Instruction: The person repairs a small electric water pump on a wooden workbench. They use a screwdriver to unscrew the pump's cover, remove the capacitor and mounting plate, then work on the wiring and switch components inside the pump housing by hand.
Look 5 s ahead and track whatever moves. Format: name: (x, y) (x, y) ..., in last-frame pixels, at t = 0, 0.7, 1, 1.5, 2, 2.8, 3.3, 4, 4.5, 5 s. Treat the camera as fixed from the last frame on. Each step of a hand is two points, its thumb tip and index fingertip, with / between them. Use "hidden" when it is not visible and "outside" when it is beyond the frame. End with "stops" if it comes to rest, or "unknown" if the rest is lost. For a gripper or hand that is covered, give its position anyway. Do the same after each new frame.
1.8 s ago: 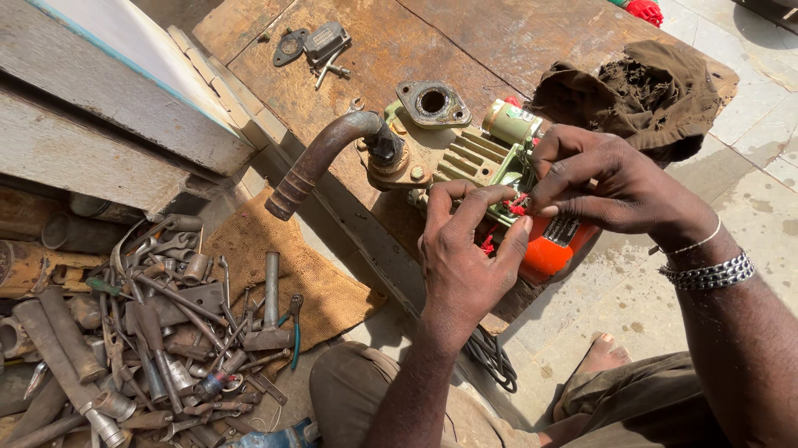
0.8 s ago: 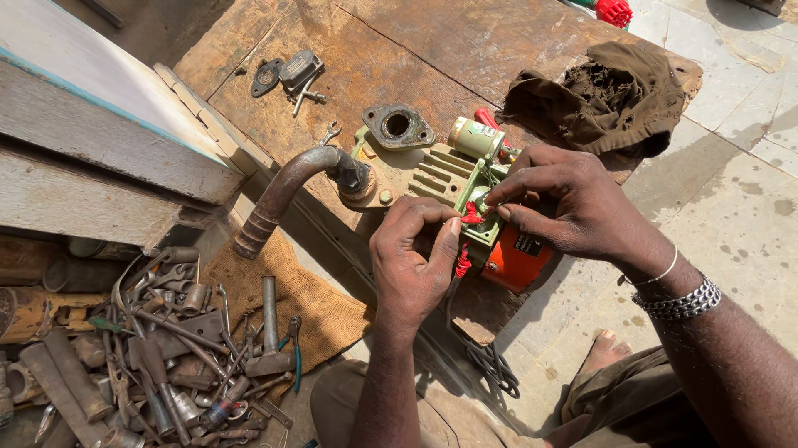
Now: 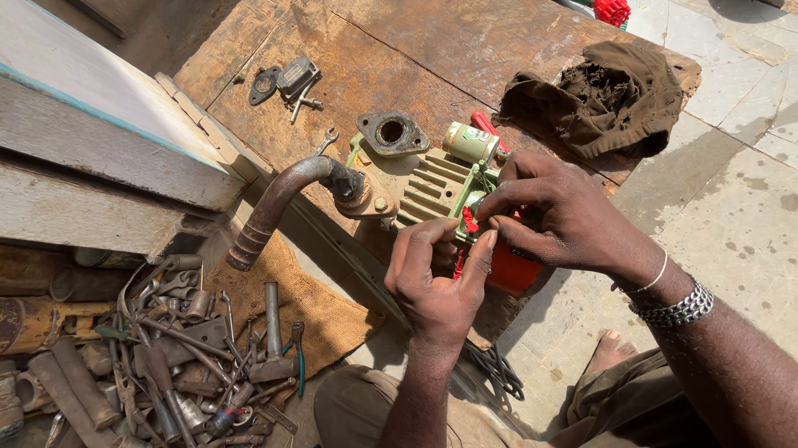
red insulating tape strip: (469, 220) (466, 226) (466, 227) (471, 223) (475, 216) (492, 218) (492, 225) (474, 221) stops
thin pump wires with red-taped joint: (474, 214) (474, 216) (473, 216) (476, 215) (480, 209) (490, 211) (491, 214) (486, 217) stops
left hand: (488, 237)/(462, 228) (454, 238)/(456, 224) (459, 240)/(457, 226) (478, 248)/(474, 235) (464, 245)/(455, 206) (488, 230)/(482, 215) (493, 241)/(490, 212) (468, 228)/(468, 218) (466, 232)/(460, 224) (461, 236)/(462, 231)
right hand: (497, 228)/(487, 213) (494, 229)/(488, 217) (494, 230)/(489, 215) (500, 243)/(492, 220) (497, 230)/(497, 211) (501, 218)/(502, 209) (508, 224)/(510, 211) (538, 207)/(517, 187) (527, 215)/(513, 197) (520, 219)/(512, 203)

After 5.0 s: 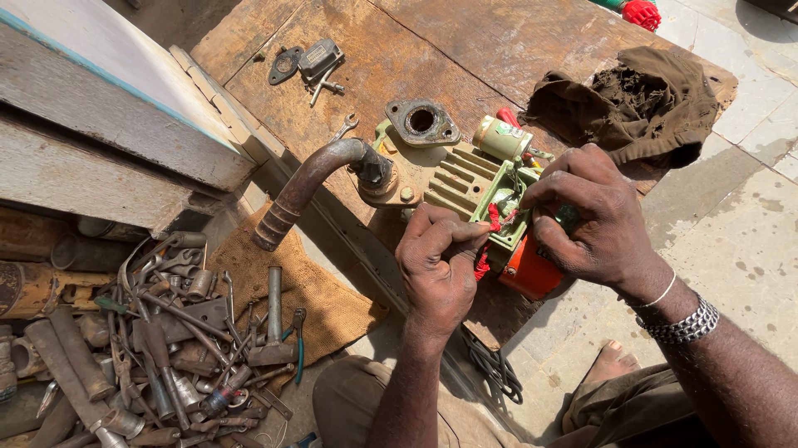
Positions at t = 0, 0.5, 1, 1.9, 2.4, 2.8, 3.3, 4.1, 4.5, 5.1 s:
red insulating tape strip: (494, 219) (493, 224) (495, 225) (515, 216) (515, 216) (519, 219) (502, 215) (495, 213) (497, 215) (487, 216)
left hand: (481, 233)/(484, 228) (488, 244)/(491, 248) (489, 252)/(495, 252) (512, 228)/(504, 210) (509, 231)/(511, 210) (510, 231)/(508, 217) (498, 230)/(492, 213) (498, 228)/(490, 215) (495, 225)/(487, 218) (473, 223)/(477, 211)
right hand: (544, 221)/(538, 204) (525, 228)/(526, 213) (523, 233)/(524, 216) (528, 228)/(532, 203) (525, 214)/(533, 203) (530, 207)/(534, 201) (516, 241)/(514, 215) (510, 243)/(511, 220) (508, 243)/(509, 215) (499, 237)/(503, 214)

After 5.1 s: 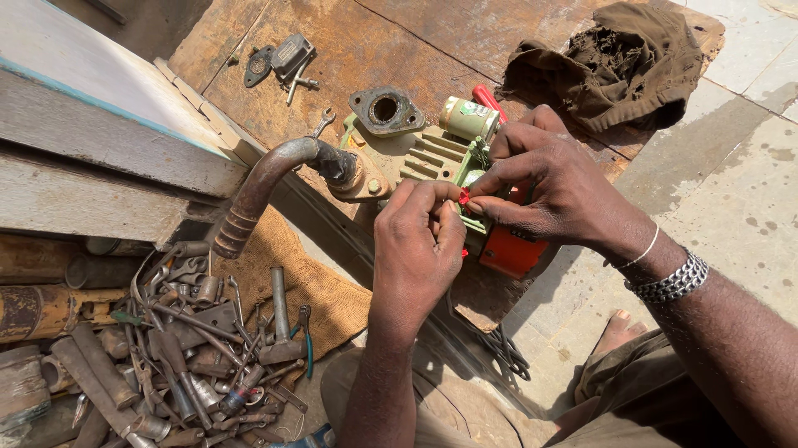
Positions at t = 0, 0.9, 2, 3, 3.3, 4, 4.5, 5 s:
red insulating tape strip: (464, 198) (471, 192) (464, 193) (466, 195) (470, 192) (479, 186) (487, 178) (489, 174)
left hand: (449, 207)/(452, 194) (469, 200)/(460, 191) (446, 192)/(453, 186) (459, 191)/(457, 179) (458, 196)/(469, 174) (472, 207)/(472, 183) (486, 211)/(473, 187) (480, 198)/(475, 186)
right hand: (479, 218)/(481, 194) (486, 213)/(484, 188) (477, 212)/(481, 189) (476, 216)/(478, 190) (480, 199)/(474, 184) (491, 175)/(503, 171) (500, 158)/(505, 163) (498, 146)/(509, 141)

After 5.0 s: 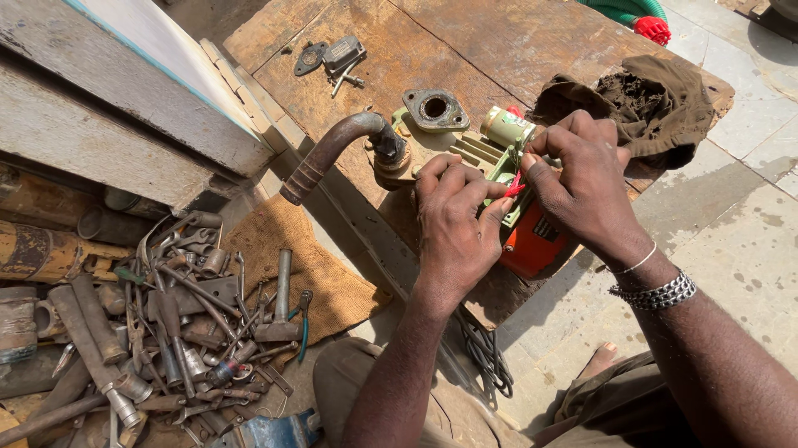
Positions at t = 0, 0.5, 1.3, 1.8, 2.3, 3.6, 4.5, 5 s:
red insulating tape strip: (515, 185) (523, 183) (528, 198) (518, 186) (543, 170) (553, 151) (513, 219) (526, 183)
thin pump wires with red-taped joint: (509, 190) (517, 187) (518, 193) (511, 192) (516, 184) (521, 178) (518, 169) (514, 182)
left hand: (505, 205)/(502, 193) (515, 201)/(510, 178) (512, 188)/(505, 182) (505, 229)/(501, 196) (516, 193)/(508, 188) (533, 178)/(526, 151) (518, 160)/(499, 185) (512, 200)/(509, 176)
right hand: (527, 161)/(536, 160) (529, 169)/(539, 161) (538, 212)/(549, 204) (521, 155)/(537, 150) (577, 148)/(589, 152) (590, 97)/(582, 104) (533, 216)/(534, 216) (538, 174)/(560, 153)

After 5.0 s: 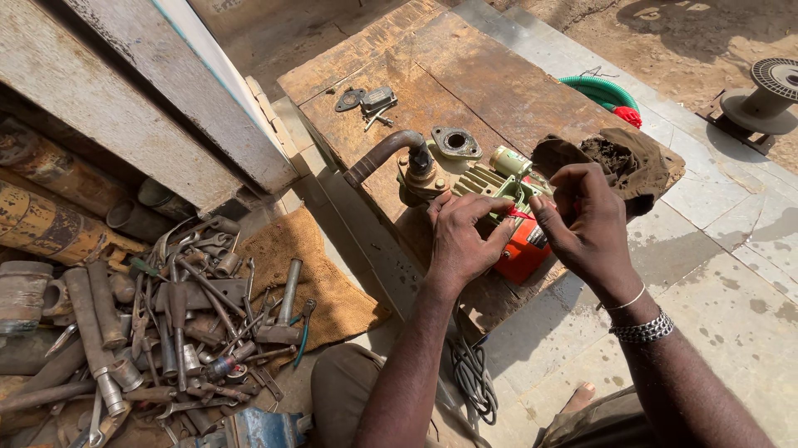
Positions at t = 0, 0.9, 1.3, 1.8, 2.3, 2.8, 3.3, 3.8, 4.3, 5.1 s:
red insulating tape strip: (522, 215) (526, 192) (544, 210) (605, 194) (659, 180) (572, 291) stops
thin pump wires with red-taped joint: (514, 209) (515, 203) (520, 207) (523, 204) (512, 206) (507, 214) (509, 219) (508, 225) (509, 221) (535, 204)
left hand: (511, 224)/(510, 205) (519, 217)/(519, 186) (521, 215)/(523, 206) (524, 217)/(525, 208) (507, 218)/(512, 197) (484, 213)/(492, 192) (489, 226)/(496, 206) (504, 228)/(506, 207) (508, 229)/(510, 212) (511, 211)/(517, 211)
right hand: (534, 201)/(551, 187) (544, 165)/(549, 165) (575, 215)/(588, 218) (656, 142)/(649, 155) (680, 165)/(697, 170) (549, 204)/(545, 189) (528, 233)/(520, 216) (521, 227)/(540, 224) (527, 227)/(532, 218) (544, 213)/(543, 203)

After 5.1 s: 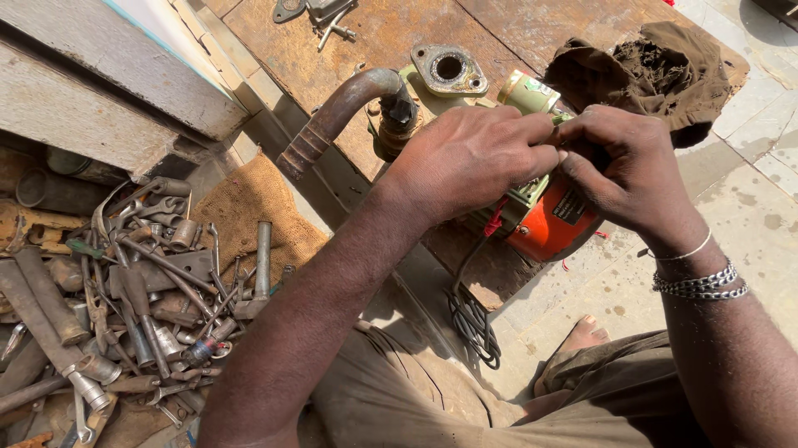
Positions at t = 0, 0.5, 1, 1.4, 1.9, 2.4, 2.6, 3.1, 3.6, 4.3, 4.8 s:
thin pump wires with red-taped joint: (556, 144) (537, 154) (529, 154) (533, 163) (517, 168) (513, 170) (516, 171) (506, 169) (503, 168) (499, 175) (498, 167)
left hand: (522, 156)/(531, 155) (503, 170)/(499, 158) (513, 156)/(475, 166) (510, 170)/(510, 147) (501, 171)/(467, 173) (502, 154)/(465, 185) (504, 169)/(498, 142) (486, 179)/(466, 169) (488, 168)/(468, 165) (479, 179)/(489, 161) (490, 173)/(491, 155)
right hand: (566, 154)/(564, 141) (549, 151)/(548, 142) (547, 148)/(541, 138) (553, 159)/(553, 145) (554, 155)/(554, 146) (553, 153)/(553, 144) (552, 151)/(553, 142) (550, 150)/(552, 141) (522, 171)/(519, 147) (506, 185)/(513, 165) (501, 183)/(512, 162)

